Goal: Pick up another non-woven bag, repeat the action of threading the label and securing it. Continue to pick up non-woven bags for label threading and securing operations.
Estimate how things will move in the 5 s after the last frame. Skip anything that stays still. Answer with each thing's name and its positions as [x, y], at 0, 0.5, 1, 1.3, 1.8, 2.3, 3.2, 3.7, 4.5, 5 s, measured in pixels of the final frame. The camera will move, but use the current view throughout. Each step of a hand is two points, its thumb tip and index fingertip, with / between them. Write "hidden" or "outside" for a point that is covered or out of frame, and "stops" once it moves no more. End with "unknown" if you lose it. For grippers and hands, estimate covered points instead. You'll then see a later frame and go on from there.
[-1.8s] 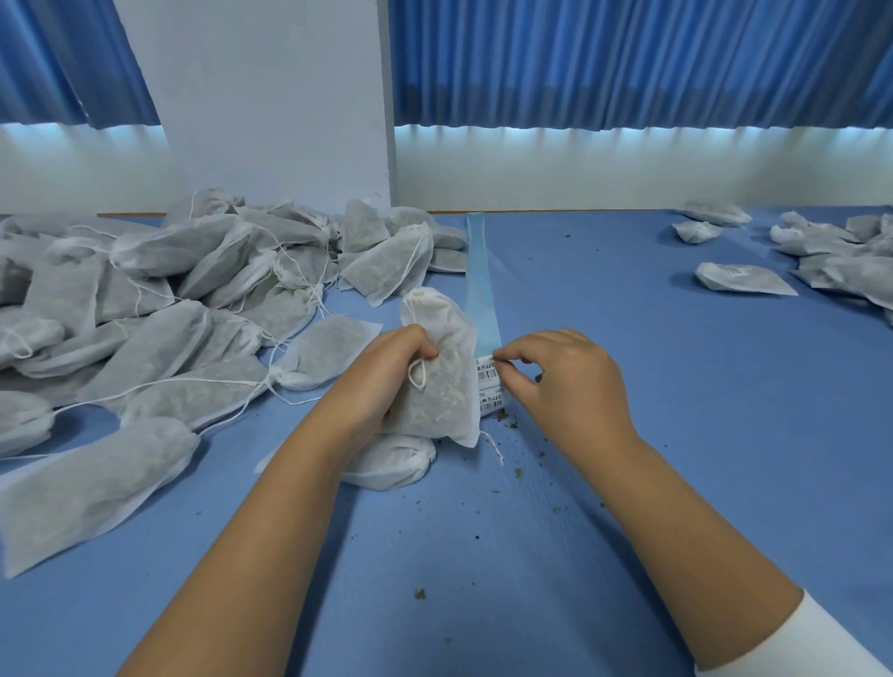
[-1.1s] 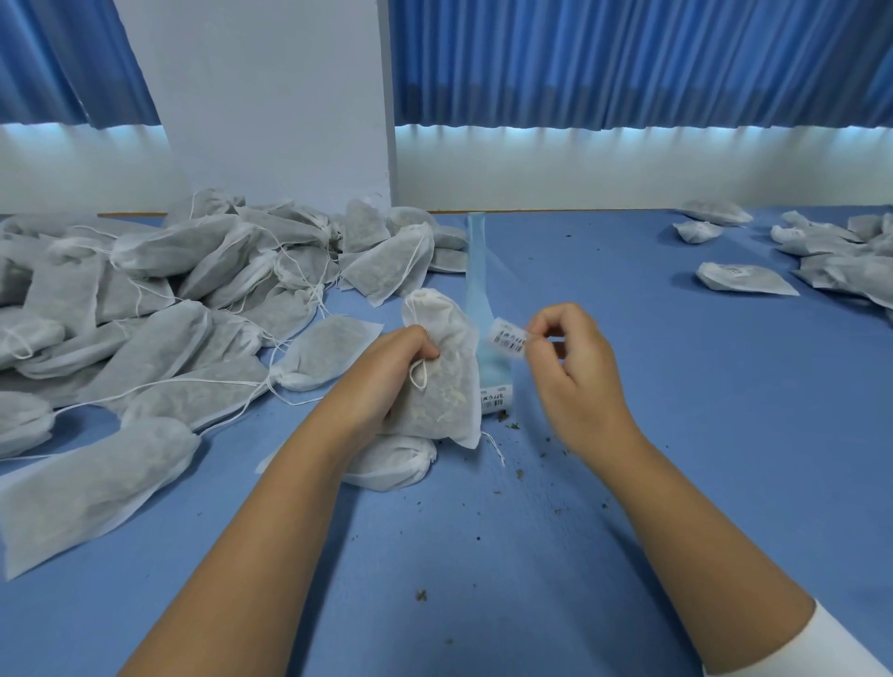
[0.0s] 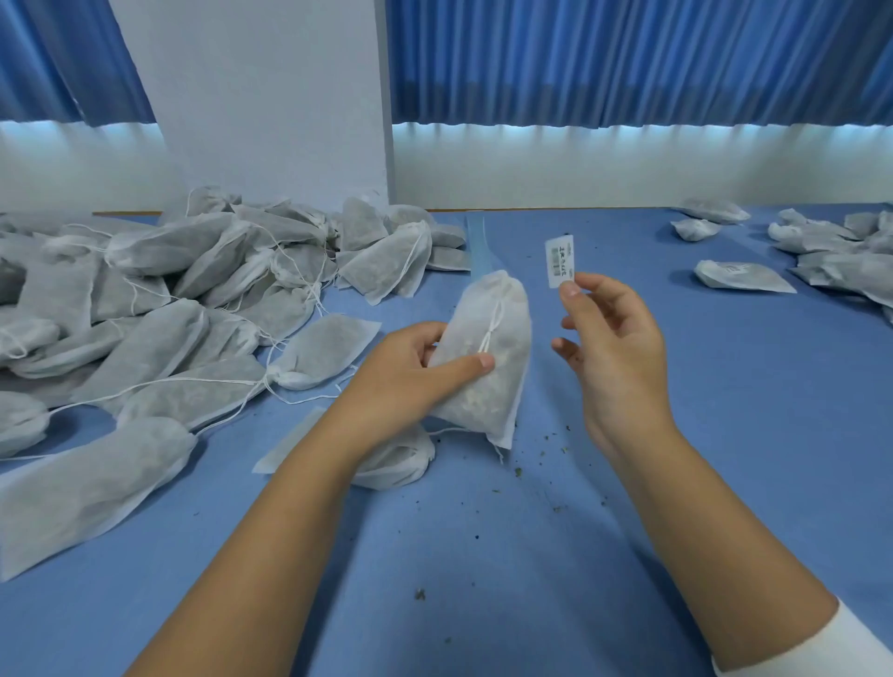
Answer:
white non-woven drawstring bag: [484, 360] [474, 367] [480, 373] [478, 359] [474, 359] [445, 335] [655, 251] [647, 279] stops
white barcode label: [560, 261] [484, 335] [494, 339] [486, 334] [481, 334] [440, 307] [656, 254] [639, 272] stops
white non-woven drawstring bag: [380, 456] [380, 456] [380, 456] [380, 456] [380, 456] [380, 456] [380, 456] [373, 457] [375, 415] [401, 426]
left hand: [495, 358]/[484, 352] [489, 365]/[476, 345] [485, 334]/[483, 351] [462, 328]/[474, 333] [458, 328]/[467, 335] [409, 303]/[422, 324] [416, 389]/[417, 390] [447, 454]/[427, 427] [421, 387]/[448, 379] [473, 351]/[479, 347]
right hand: [565, 284]/[570, 278] [504, 328]/[518, 305] [489, 337]/[521, 318] [502, 320]/[504, 326] [488, 338]/[492, 330] [496, 356]/[517, 344] [532, 320]/[532, 282] [488, 368]/[472, 361] [472, 391]/[461, 406] [488, 343]/[485, 355]

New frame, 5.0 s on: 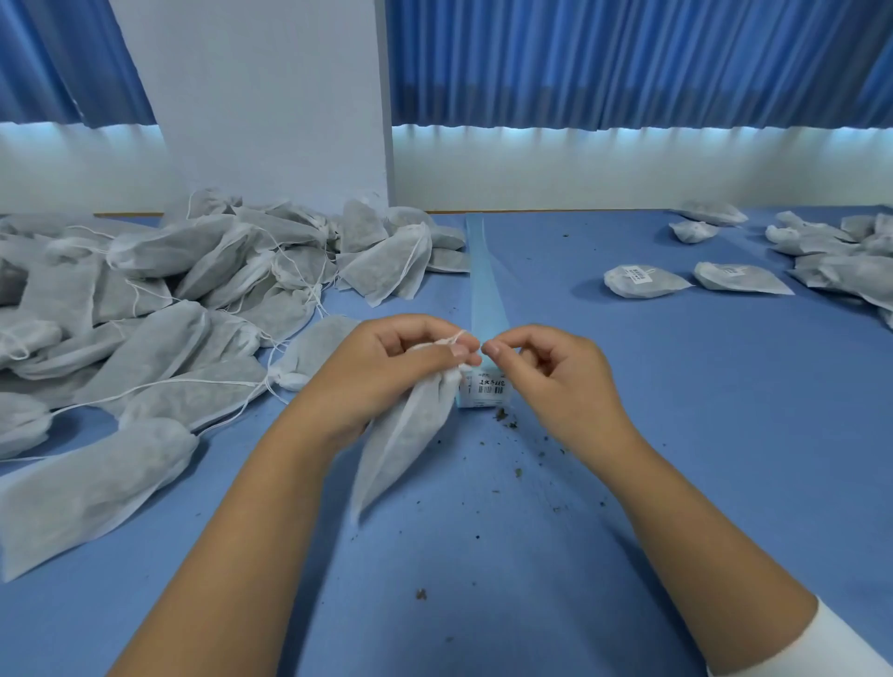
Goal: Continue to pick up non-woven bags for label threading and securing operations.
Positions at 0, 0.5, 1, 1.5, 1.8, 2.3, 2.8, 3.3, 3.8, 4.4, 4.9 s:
white non-woven drawstring bag: [405, 426] [400, 447] [407, 441] [407, 446] [407, 452] [408, 456] [405, 459] [410, 452] [411, 452] [413, 464] [406, 463]
left hand: [474, 352]/[479, 348] [486, 389]/[494, 393] [461, 363]/[480, 385] [466, 365]/[477, 382] [461, 372]/[471, 389] [468, 369]/[467, 383] [465, 371]/[465, 387] [467, 363]/[466, 379] [473, 363]/[474, 372] [473, 366]/[478, 381] [473, 367]/[489, 373]
right hand: [488, 345]/[485, 357] [492, 368]/[492, 382] [511, 357]/[519, 335] [477, 372]/[502, 358] [471, 384]/[496, 368] [476, 380]/[491, 359] [475, 379]/[482, 371] [469, 372]/[483, 370] [477, 364]/[473, 364] [484, 354]/[479, 357] [519, 328]/[513, 332]

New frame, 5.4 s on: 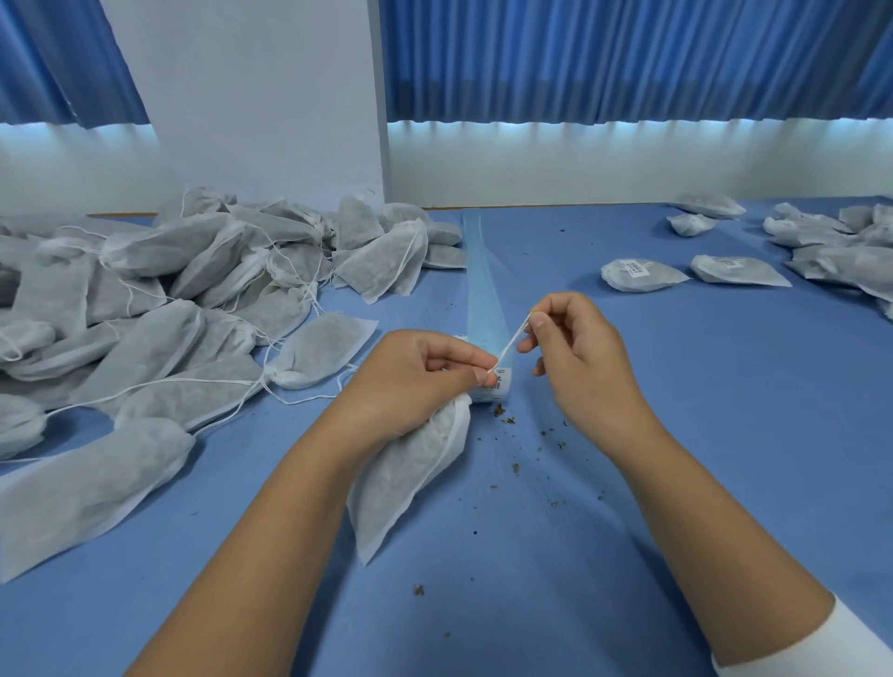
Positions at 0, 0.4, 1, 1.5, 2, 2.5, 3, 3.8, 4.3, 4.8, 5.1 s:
white non-woven drawstring bag: [402, 465] [404, 448] [425, 403] [450, 380] [450, 371] [397, 346] [405, 354] [422, 376] [424, 377] stops
white barcode label: hidden hidden hidden hidden hidden hidden [475, 360] [476, 375] stops
left hand: [492, 372]/[498, 364] [429, 311]/[449, 325] [382, 270]/[413, 295] [449, 318]/[430, 367] [471, 324]/[445, 369] [377, 298]/[377, 323] [394, 305]/[407, 329] [415, 312]/[437, 335] stops
right hand: [535, 311]/[527, 317] [521, 316]/[515, 321] [443, 381]/[439, 388] [488, 335]/[483, 334] [468, 359]/[457, 358] [479, 398]/[473, 346] [466, 379]/[462, 336] [489, 366]/[485, 355] [493, 363]/[485, 340] [493, 365]/[487, 350] [495, 366]/[487, 362]

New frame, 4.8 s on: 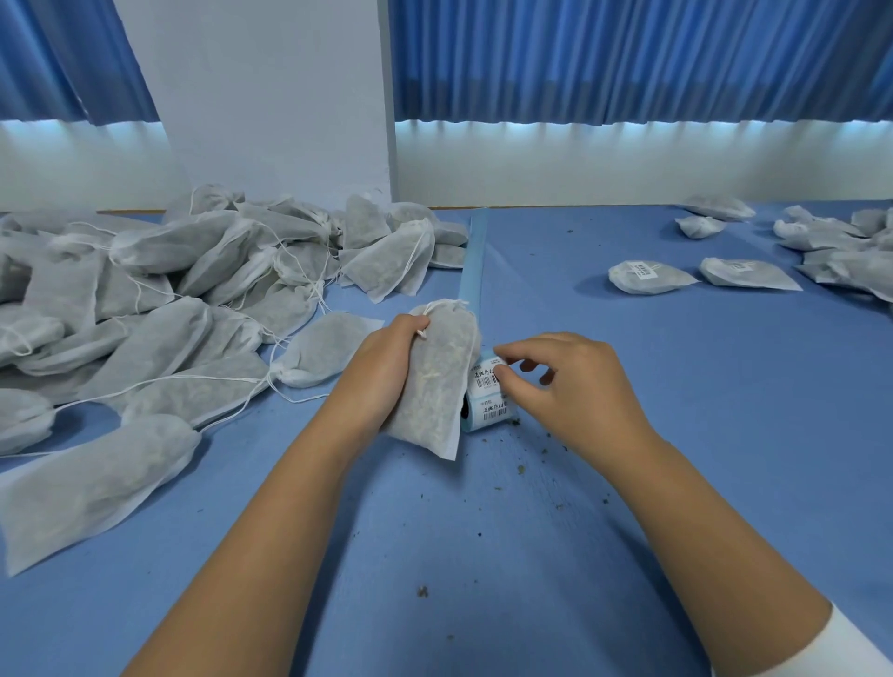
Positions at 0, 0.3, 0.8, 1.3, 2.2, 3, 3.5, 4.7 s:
white non-woven drawstring bag: [434, 380] [435, 380] [437, 380] [439, 384] [476, 356] [473, 378] [475, 386] [477, 384]
white barcode label: [484, 378] [485, 377] [487, 378] [492, 367] [549, 249] [569, 288] [505, 339] [497, 333]
left hand: [420, 315]/[443, 339] [420, 312]/[441, 339] [423, 314]/[442, 339] [426, 318]/[442, 349] [481, 334]/[474, 323] [489, 346]/[473, 345] [501, 363]/[487, 341] [474, 321]/[484, 333]
right hand: [499, 367]/[494, 351] [501, 367]/[493, 363] [499, 366]/[493, 359] [507, 354]/[506, 357] [507, 329]/[546, 265] [597, 282]/[583, 286] [526, 327]/[517, 331] [516, 319]/[517, 311]

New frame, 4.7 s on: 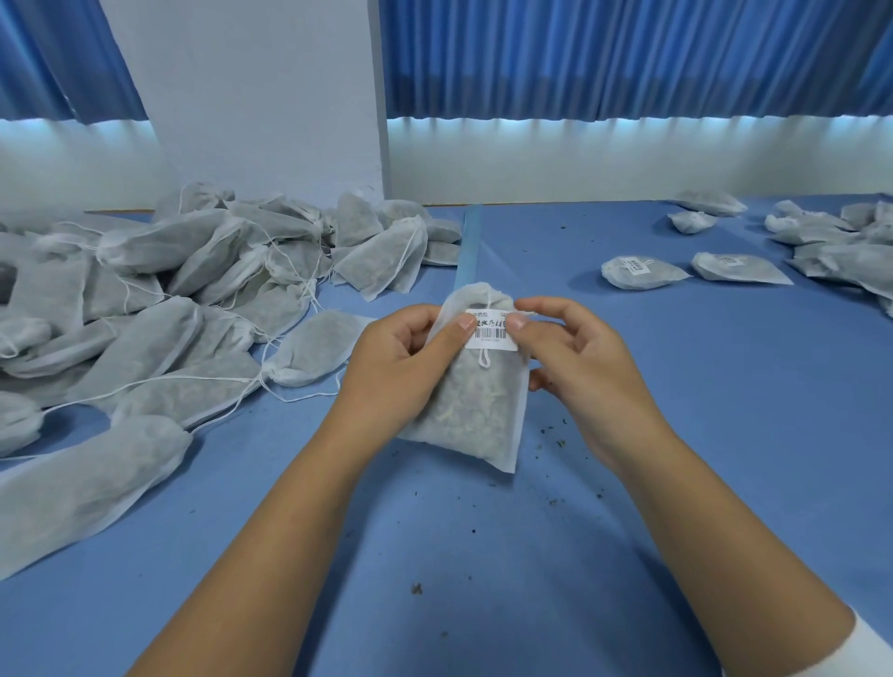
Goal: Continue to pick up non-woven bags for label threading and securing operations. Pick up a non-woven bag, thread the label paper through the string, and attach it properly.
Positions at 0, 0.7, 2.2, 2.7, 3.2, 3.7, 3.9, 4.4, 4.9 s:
white non-woven drawstring bag: [470, 381] [441, 356] [591, 272] stops
white barcode label: [490, 329] [430, 301] hidden hidden hidden hidden hidden hidden hidden
white non-woven drawstring bag: [315, 346] [315, 346] [389, 281] [389, 289] [426, 353] [419, 409] [429, 443] [420, 429] [416, 418]
left hand: [467, 318]/[476, 330] [381, 290]/[383, 350] [419, 306]/[404, 317] [413, 308]/[400, 321] [481, 340]/[489, 327] [491, 367]/[487, 381] [470, 319]/[481, 309] [492, 372]/[497, 394] [466, 332]/[488, 351]
right hand: [508, 316]/[510, 307] [481, 365]/[488, 365] [510, 339]/[518, 335] [456, 380]/[472, 339] [477, 356]/[470, 355] [505, 329]/[502, 322] [481, 357]/[475, 355] [502, 331]/[504, 333] [516, 357]/[513, 343]

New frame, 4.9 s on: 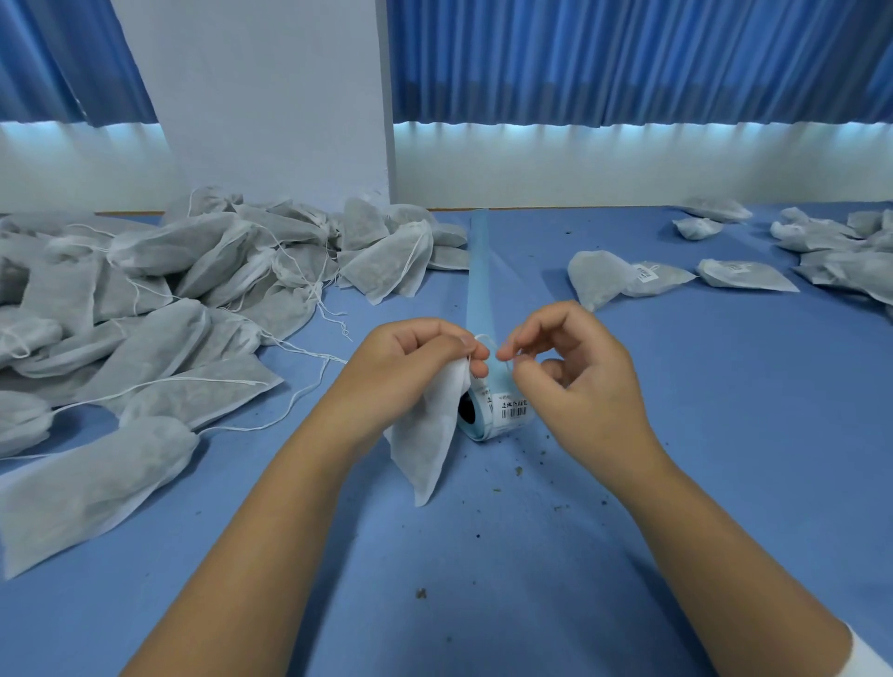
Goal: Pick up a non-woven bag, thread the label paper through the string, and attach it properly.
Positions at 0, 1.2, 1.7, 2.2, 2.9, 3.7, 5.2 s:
white non-woven drawstring bag: [426, 423] [426, 432] [426, 431] [430, 434] [438, 429] [422, 452] [450, 379]
left hand: [472, 337]/[494, 356] [483, 351]/[483, 370] [481, 347]/[489, 369] [482, 344]/[493, 363] [471, 339]/[494, 353] [492, 354]/[495, 372] [427, 297]/[433, 300]
right hand: [521, 362]/[519, 348] [492, 365]/[516, 348] [491, 369]/[513, 356] [489, 354]/[507, 355] [503, 342]/[492, 345] [533, 319]/[523, 320] [461, 377]/[453, 377]

